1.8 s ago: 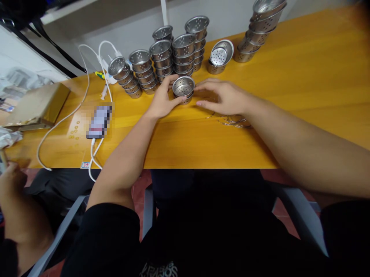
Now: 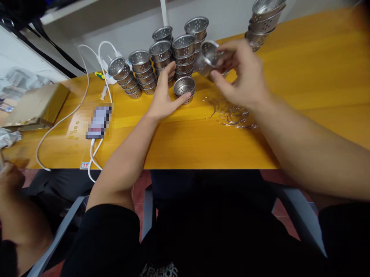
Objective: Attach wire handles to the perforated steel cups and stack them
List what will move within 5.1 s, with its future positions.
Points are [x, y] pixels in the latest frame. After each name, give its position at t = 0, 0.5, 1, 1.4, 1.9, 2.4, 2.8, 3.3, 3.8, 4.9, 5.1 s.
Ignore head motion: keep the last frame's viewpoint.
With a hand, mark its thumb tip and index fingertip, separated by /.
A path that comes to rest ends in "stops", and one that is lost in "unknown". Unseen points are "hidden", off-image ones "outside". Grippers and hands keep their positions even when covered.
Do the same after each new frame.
perforated steel cup: [208, 58] [189, 84] [187, 85] [188, 86] [188, 86] [173, 74] [174, 75] [184, 81] [184, 82] [186, 82] [185, 78]
perforated steel cup: [221, 67] [221, 67] [221, 67] [221, 67] [221, 67] [221, 67] [221, 67] [221, 67] [221, 67] [220, 74] [221, 76]
left hand: [187, 99]/[175, 60] [191, 100]/[193, 66] [188, 99]/[194, 66] [188, 99]/[197, 68] [191, 100]/[197, 70] [178, 87]/[166, 62] [176, 86]/[169, 68] [183, 95]/[177, 77] [184, 101]/[177, 76] [186, 100]/[175, 80] [184, 94]/[174, 81]
right hand: [205, 76]/[207, 55] [185, 110]/[184, 88] [185, 106]/[186, 91] [197, 92]/[199, 91] [195, 94]/[195, 89] [197, 101]/[209, 94] [197, 103]/[203, 96] [194, 102]/[188, 79] [192, 103]/[187, 73] [213, 83]/[216, 78] [208, 86]/[216, 85]

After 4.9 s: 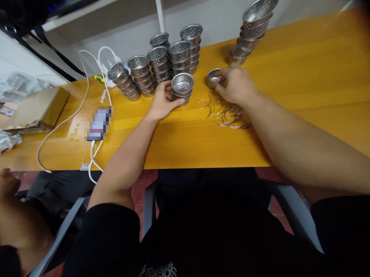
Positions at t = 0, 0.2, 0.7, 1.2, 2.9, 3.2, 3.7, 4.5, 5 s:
short stack of perforated steel cups: [183, 96] [183, 94] [187, 90] [187, 90] [187, 90] [187, 90] [189, 100] stops
perforated steel cup: [183, 85] [182, 82] [189, 77] [189, 77] [189, 77] [189, 77] [192, 88] [191, 92] [192, 91]
perforated steel cup: [215, 78] [216, 80] [208, 52] [187, 84] [168, 77] [169, 80] [169, 78] [192, 82] [193, 82]
left hand: [183, 102]/[173, 83] [181, 97]/[172, 84] [179, 90]/[175, 83] [191, 104]/[186, 72] [173, 90]/[163, 68] [173, 85]/[167, 75] [172, 83]/[168, 74] [189, 99]/[186, 81] [190, 100]/[186, 85]
right hand: [209, 85]/[212, 80] [204, 89]/[212, 88] [205, 73]/[198, 76] [183, 111]/[173, 90] [203, 100]/[210, 91] [199, 98]/[200, 83] [196, 105]/[190, 80] [195, 93]/[187, 84] [190, 98]/[187, 85]

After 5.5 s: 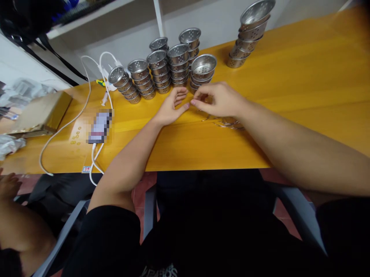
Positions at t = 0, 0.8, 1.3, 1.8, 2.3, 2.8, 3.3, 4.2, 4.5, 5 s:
perforated steel cup: [257, 13] [257, 13] [254, 16] [225, 46] [184, 89] [184, 95] [184, 98] [187, 95] [185, 93] [218, 69]
perforated steel cup: [252, 30] [252, 30] [250, 30] [220, 57] [176, 96] [176, 99] [176, 102] [178, 100] stops
left hand: [190, 105]/[185, 92] [189, 109]/[188, 100] [188, 110]/[188, 101] [191, 107]/[188, 94] [193, 101]/[187, 82] [191, 112]/[186, 85] [192, 116]/[188, 89] [190, 113]/[186, 84] [189, 111]/[184, 83] [187, 104]/[182, 88]
right hand: [188, 103]/[195, 102] [241, 62]/[254, 41] [244, 50]/[259, 6] unknown

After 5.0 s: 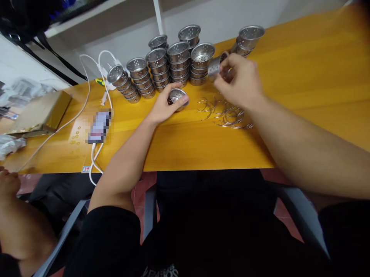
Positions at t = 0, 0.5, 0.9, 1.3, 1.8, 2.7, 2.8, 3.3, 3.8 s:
perforated steel cup: [218, 67] [218, 75] stops
perforated steel cup: [177, 99] [178, 96] [183, 96] [185, 97] [185, 98] [188, 94] [187, 93] [224, 61] [223, 68]
left hand: [186, 103]/[182, 87] [184, 110]/[178, 84] [190, 112]/[185, 86] [191, 114]/[190, 85] [190, 114]/[193, 86] [187, 108]/[185, 85] [187, 107]/[187, 84] [185, 105]/[184, 89] [185, 105]/[184, 91]
right hand: [203, 79]/[214, 78] [209, 77]/[214, 78] [185, 113]/[183, 108] [185, 112]/[190, 102] [185, 109]/[191, 103] [186, 107]/[186, 97] [186, 105]/[186, 100] [223, 74]/[218, 72] [221, 80]/[221, 77]

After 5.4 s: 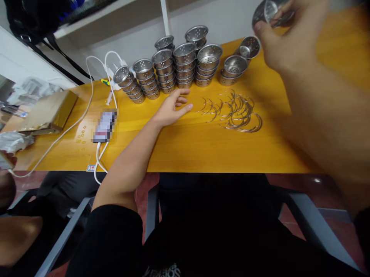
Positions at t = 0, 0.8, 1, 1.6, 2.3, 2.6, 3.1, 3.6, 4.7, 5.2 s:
perforated steel cup: hidden [188, 96] [188, 95] [184, 94] [215, 62] [241, 54] [237, 58] stops
left hand: [190, 107]/[189, 92] [195, 105]/[191, 88] [197, 105]/[192, 88] [190, 103]/[186, 88] [192, 99]/[189, 86] [194, 103]/[190, 92] [194, 106]/[191, 96] [194, 107]/[191, 97] stops

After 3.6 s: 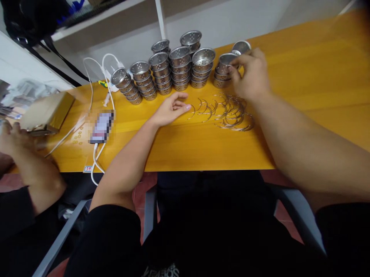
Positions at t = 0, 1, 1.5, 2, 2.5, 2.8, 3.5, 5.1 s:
perforated steel cup: [242, 48] hidden hidden [207, 58] [185, 98] [183, 97] [184, 97] [237, 47]
left hand: [190, 108]/[188, 98] [189, 109]/[187, 99] [190, 110]/[188, 100] [187, 108]/[189, 93] [189, 110]/[189, 93] [188, 108]/[185, 93] [187, 114]/[187, 90] [189, 110]/[186, 94]

